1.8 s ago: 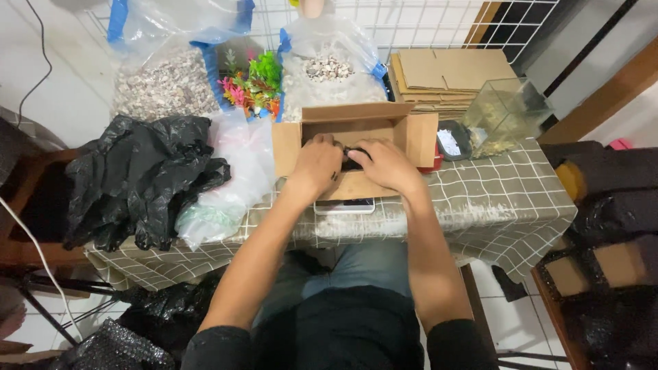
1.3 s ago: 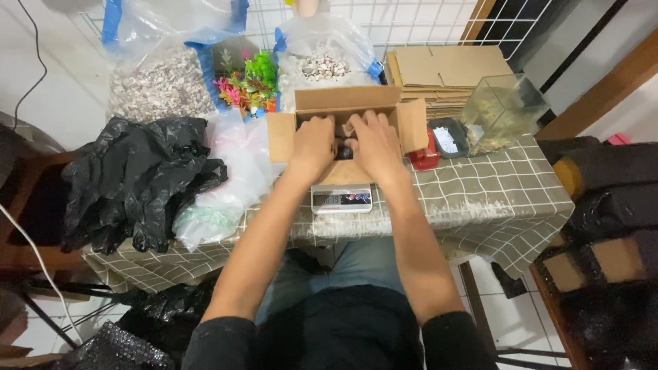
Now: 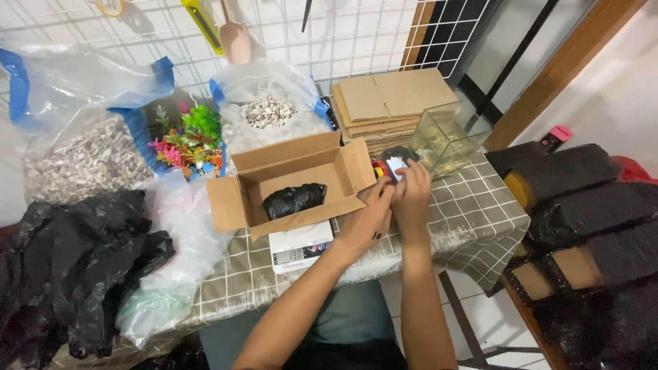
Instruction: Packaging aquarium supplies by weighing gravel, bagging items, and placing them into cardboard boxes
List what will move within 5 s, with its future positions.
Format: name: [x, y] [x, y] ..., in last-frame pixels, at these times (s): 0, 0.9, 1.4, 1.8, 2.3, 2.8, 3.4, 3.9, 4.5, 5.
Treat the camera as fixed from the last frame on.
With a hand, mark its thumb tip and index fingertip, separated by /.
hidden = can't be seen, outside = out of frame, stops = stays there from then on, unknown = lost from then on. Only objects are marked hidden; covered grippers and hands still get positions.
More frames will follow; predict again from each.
small white paper label: hidden hidden hidden hidden [313, 227] [293, 216] [296, 179] [291, 195] [292, 194] [290, 199]
left hand: [389, 206]/[390, 196] [383, 206]/[385, 203] [387, 209]/[389, 198] [383, 206]/[387, 202] [316, 220]/[326, 209] [282, 214]/[277, 197] [285, 189]/[281, 164] [294, 217]/[288, 187] [300, 225]/[292, 201] [193, 220]/[188, 199]
right hand: [406, 181]/[398, 176] [416, 181]/[407, 175] [407, 180]/[403, 178] [409, 183]/[402, 175] [382, 181]/[386, 180] [306, 222]/[300, 207] [305, 185]/[297, 157] [299, 193]/[299, 191] [300, 194]/[295, 185] [392, 167]/[390, 156]

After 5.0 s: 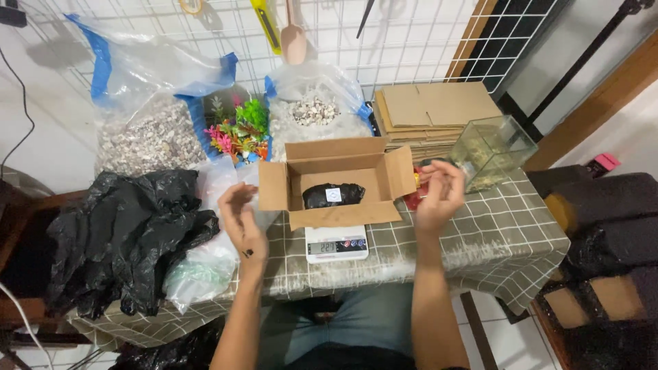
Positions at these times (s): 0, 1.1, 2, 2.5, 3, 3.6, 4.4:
left hand: [245, 204]/[242, 184] [306, 188]/[273, 149] [331, 210]/[309, 176] [350, 221]/[357, 205] [423, 201]/[436, 163] [414, 211]/[429, 168] [425, 206]/[422, 195]
right hand: [435, 174]/[434, 163] [383, 185]/[389, 157] [348, 184]/[348, 171] [439, 181]/[437, 176] [428, 189]/[434, 192] [422, 185]/[427, 191] [426, 199]/[428, 211]

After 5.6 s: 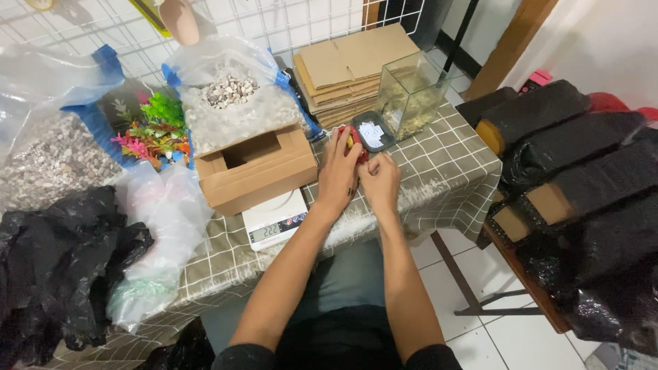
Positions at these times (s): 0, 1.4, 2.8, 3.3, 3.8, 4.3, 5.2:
left hand: [362, 165]/[359, 154] [252, 202]/[233, 179] [250, 163]/[243, 144] [248, 172]/[245, 151] [251, 166]/[247, 149] [249, 164]/[246, 149] [233, 165]/[242, 149]
right hand: [366, 166]/[372, 174] [262, 201]/[265, 197] [254, 174]/[260, 171] [259, 182]/[262, 181] [260, 179]/[268, 160] [259, 179]/[270, 167] [251, 192]/[261, 163]

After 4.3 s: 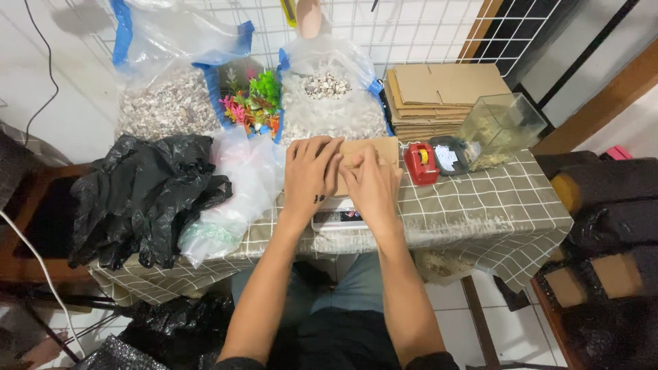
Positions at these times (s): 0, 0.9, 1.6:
left hand: [342, 153]/[343, 139] [325, 151]/[338, 139] [326, 165]/[321, 146]
right hand: [341, 170]/[355, 162] [332, 179]/[350, 156] [354, 173]/[380, 145]

